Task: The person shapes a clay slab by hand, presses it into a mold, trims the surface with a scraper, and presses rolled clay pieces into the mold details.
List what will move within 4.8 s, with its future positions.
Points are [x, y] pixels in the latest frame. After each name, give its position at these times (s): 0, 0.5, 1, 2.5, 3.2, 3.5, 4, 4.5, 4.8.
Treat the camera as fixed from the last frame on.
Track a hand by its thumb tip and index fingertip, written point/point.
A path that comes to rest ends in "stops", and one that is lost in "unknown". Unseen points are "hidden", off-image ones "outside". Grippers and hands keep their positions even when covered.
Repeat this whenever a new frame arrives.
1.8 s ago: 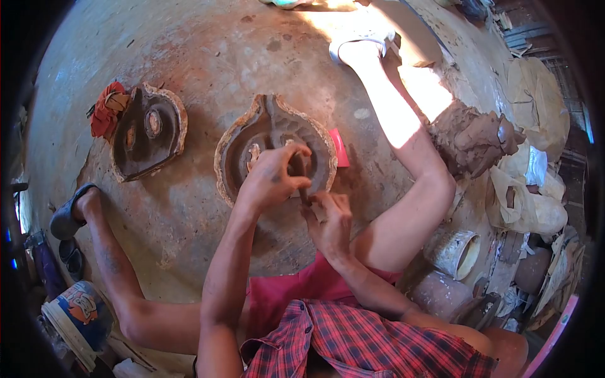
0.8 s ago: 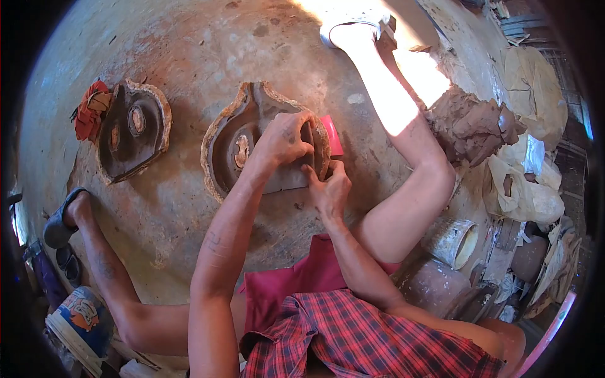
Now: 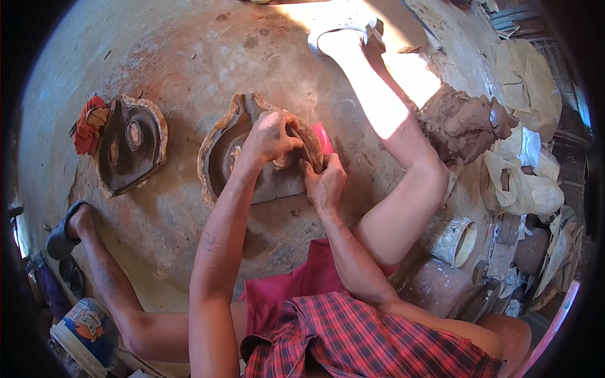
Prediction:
thick strip of dark clay: [297, 142] [292, 138] [287, 130] [235, 235] stops
left hand: [300, 144]/[296, 129] [291, 143]/[286, 129] [289, 136]/[284, 123] [192, 151]/[188, 143] [197, 166]/[203, 162] [198, 165]/[203, 163] [195, 168]/[204, 165] stops
right hand: [302, 163]/[320, 156] [300, 152]/[319, 146] [299, 143]/[316, 136] [270, 127]/[293, 112] [253, 122]/[289, 112] [253, 118]/[289, 107] [261, 124]/[290, 117] [276, 132]/[306, 128] [281, 134]/[310, 126]

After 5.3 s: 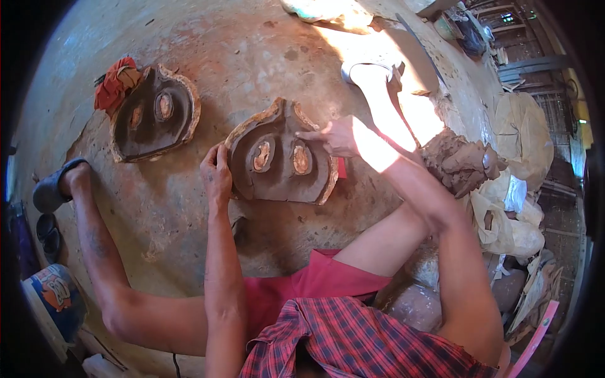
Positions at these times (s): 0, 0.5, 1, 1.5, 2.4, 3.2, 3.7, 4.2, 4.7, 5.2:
thick strip of dark clay: [240, 232] [240, 232] [240, 232] [240, 232] [244, 234] [272, 209] [522, 212] [518, 273] [472, 243] [463, 255]
left hand: [221, 146]/[226, 143] [222, 147]/[218, 136] [220, 162]/[213, 151] [200, 174]/[199, 164] [235, 226]/[244, 221] [266, 203]/[277, 175] [347, 298]/[323, 217] [457, 193]/[446, 160] [472, 181]/[466, 160] [465, 179]/[461, 160]
right hand: [328, 141]/[303, 134] [342, 195]/[321, 164] [307, 227]/[313, 184] [283, 221]/[279, 194] [258, 258]/[250, 224] [285, 243]/[302, 202] [536, 223]/[539, 222] [530, 270]/[529, 277] [485, 246]/[489, 251] [443, 266]/[447, 261]

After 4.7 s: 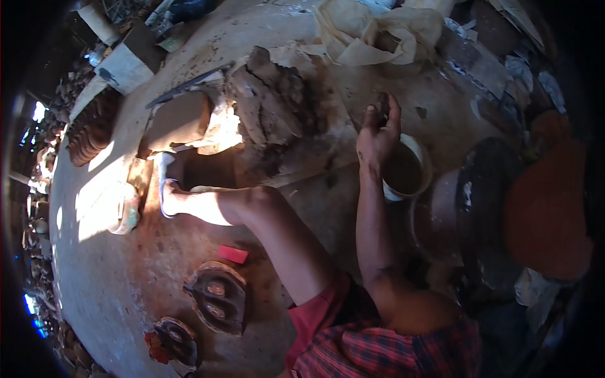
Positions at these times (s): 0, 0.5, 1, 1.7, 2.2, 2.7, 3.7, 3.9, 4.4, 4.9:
thick strip of dark clay: [382, 108] [399, 125] [413, 141] hidden hidden hidden hidden hidden hidden hidden
left hand: [233, 168]/[221, 154] [228, 180]/[220, 164] [224, 184]/[218, 168] [186, 278]/[182, 259] outside outside outside/[177, 376] outside outside/[176, 373] outside/[185, 377]
right hand: [376, 109]/[393, 97] [400, 160]/[397, 150] [416, 149]/[416, 135] [329, 161]/[333, 138] [288, 130]/[301, 113] [288, 120]/[298, 108] [255, 93]/[260, 85] [249, 107]/[247, 83] [252, 95]/[274, 84] [267, 86]/[275, 80]

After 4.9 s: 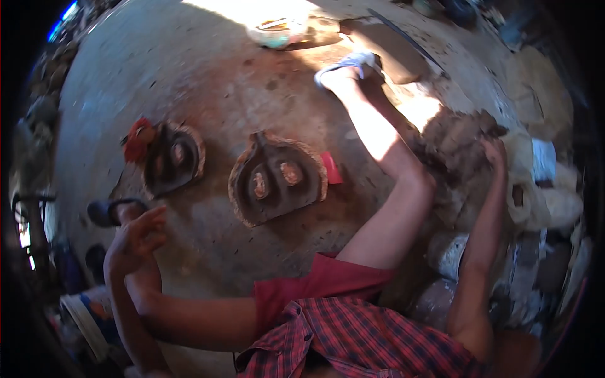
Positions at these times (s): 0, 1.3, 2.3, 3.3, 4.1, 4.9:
thin rolled clay coil: [488, 138] hidden hidden [311, 193] [264, 155] [252, 163]
left hand: [159, 242]/[159, 208] [290, 243]/[277, 146] [263, 188]/[301, 143] [278, 185]/[296, 156] [215, 186]/[213, 177] [170, 222]/[212, 145]
right hand: [481, 138]/[483, 139] [328, 178]/[308, 123] [307, 169]/[321, 132] [324, 169]/[327, 150] [266, 163]/[260, 149] [206, 208]/[215, 148]

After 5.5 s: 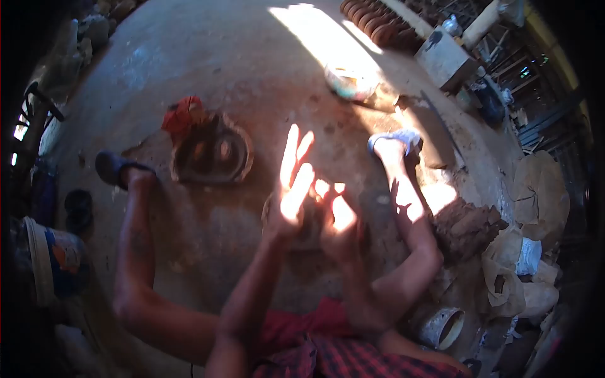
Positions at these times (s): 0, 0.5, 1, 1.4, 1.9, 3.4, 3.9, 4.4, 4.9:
thin rolled clay coil: [319, 197] [292, 198] [280, 211] [280, 223] [280, 223] [284, 208] [288, 204] [293, 197] [299, 198]
left hand: [303, 167]/[294, 133] [301, 223]/[291, 194] [298, 239]/[277, 213] [310, 245]/[281, 222] [312, 241]/[278, 221] [304, 227]/[282, 206] [306, 224]/[287, 201] [302, 222]/[288, 195] [305, 224]/[297, 193]
right hand: [324, 201]/[318, 187] [315, 197]/[300, 191] [297, 206]/[281, 208] [292, 221]/[279, 222] [290, 218]/[278, 215] [291, 203]/[286, 199] [296, 200]/[293, 197] [304, 195]/[297, 192] [306, 196]/[301, 191]

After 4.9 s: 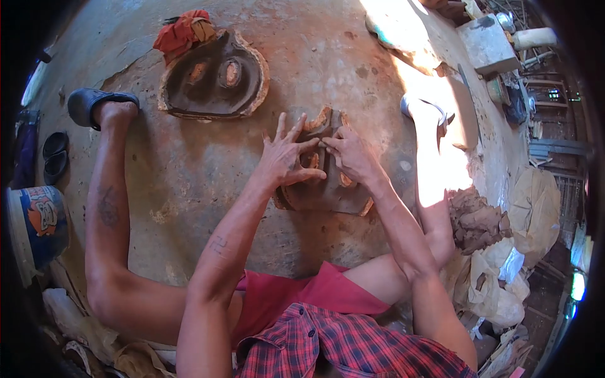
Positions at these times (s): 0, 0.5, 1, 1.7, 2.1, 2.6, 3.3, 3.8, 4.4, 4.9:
thin rolled clay coil: [320, 147] [325, 150] [310, 149] [311, 155] [317, 155] [318, 163] [320, 171] [319, 178] [312, 183] [292, 178]
left hand: [324, 181]/[317, 141] [325, 185]/[325, 145] [293, 147]/[292, 130] [278, 156]/[280, 142] [277, 153]/[280, 142] [276, 155]/[279, 144] [276, 153]/[281, 143] [306, 211]/[301, 165] [292, 203]/[291, 182] [274, 183]/[267, 154]
right hand: [330, 147]/[324, 140] [329, 160]/[330, 151] [329, 168]/[326, 147] [327, 181]/[329, 161] [325, 185]/[329, 166] [317, 199]/[326, 182] [310, 207]/[319, 194] [321, 200]/[328, 159] [307, 200]/[329, 167] [304, 193]/[293, 179]

